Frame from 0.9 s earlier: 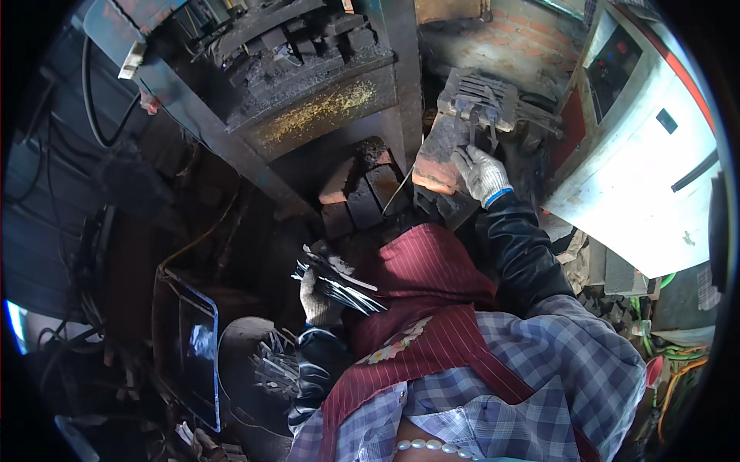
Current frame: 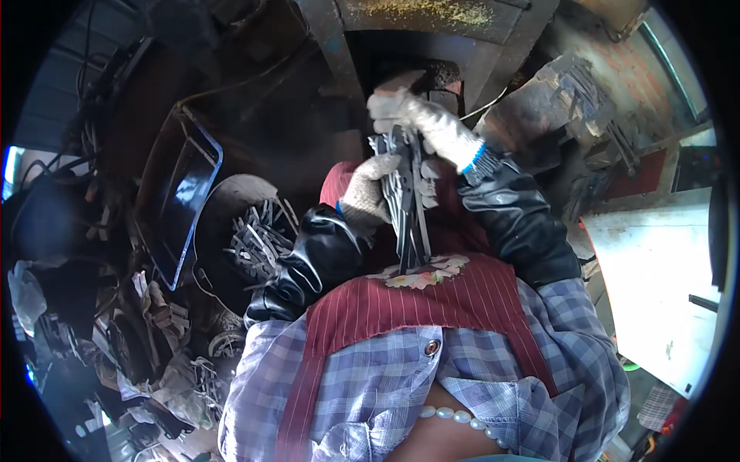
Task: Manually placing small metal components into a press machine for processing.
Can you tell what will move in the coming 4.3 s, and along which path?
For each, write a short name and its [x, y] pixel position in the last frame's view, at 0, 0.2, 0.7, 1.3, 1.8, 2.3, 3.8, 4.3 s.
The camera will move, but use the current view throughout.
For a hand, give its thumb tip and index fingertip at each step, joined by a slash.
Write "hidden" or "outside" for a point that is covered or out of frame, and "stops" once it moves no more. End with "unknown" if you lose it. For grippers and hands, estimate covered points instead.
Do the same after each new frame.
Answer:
bundle of thin metal strips: [404, 196] [401, 217] [405, 194] [394, 198] [352, 156] [362, 156] [355, 156] [354, 158]
single flat metal strip: hidden hidden hidden hidden hidden outside [519, 130] [587, 128]
left hand: [387, 152]/[420, 151] [396, 198]/[426, 192] [405, 179]/[434, 170] [398, 190]/[415, 188] [355, 150]/[358, 129] [358, 143]/[365, 130] [349, 143]/[353, 128] [346, 142]/[350, 128]
right hand: [405, 104]/[384, 111] [384, 152]/[372, 155] [370, 140]/[363, 125] [397, 124]/[393, 113] [463, 48]/[453, 47] outside [528, 139]/[516, 141] [592, 140]/[584, 135]

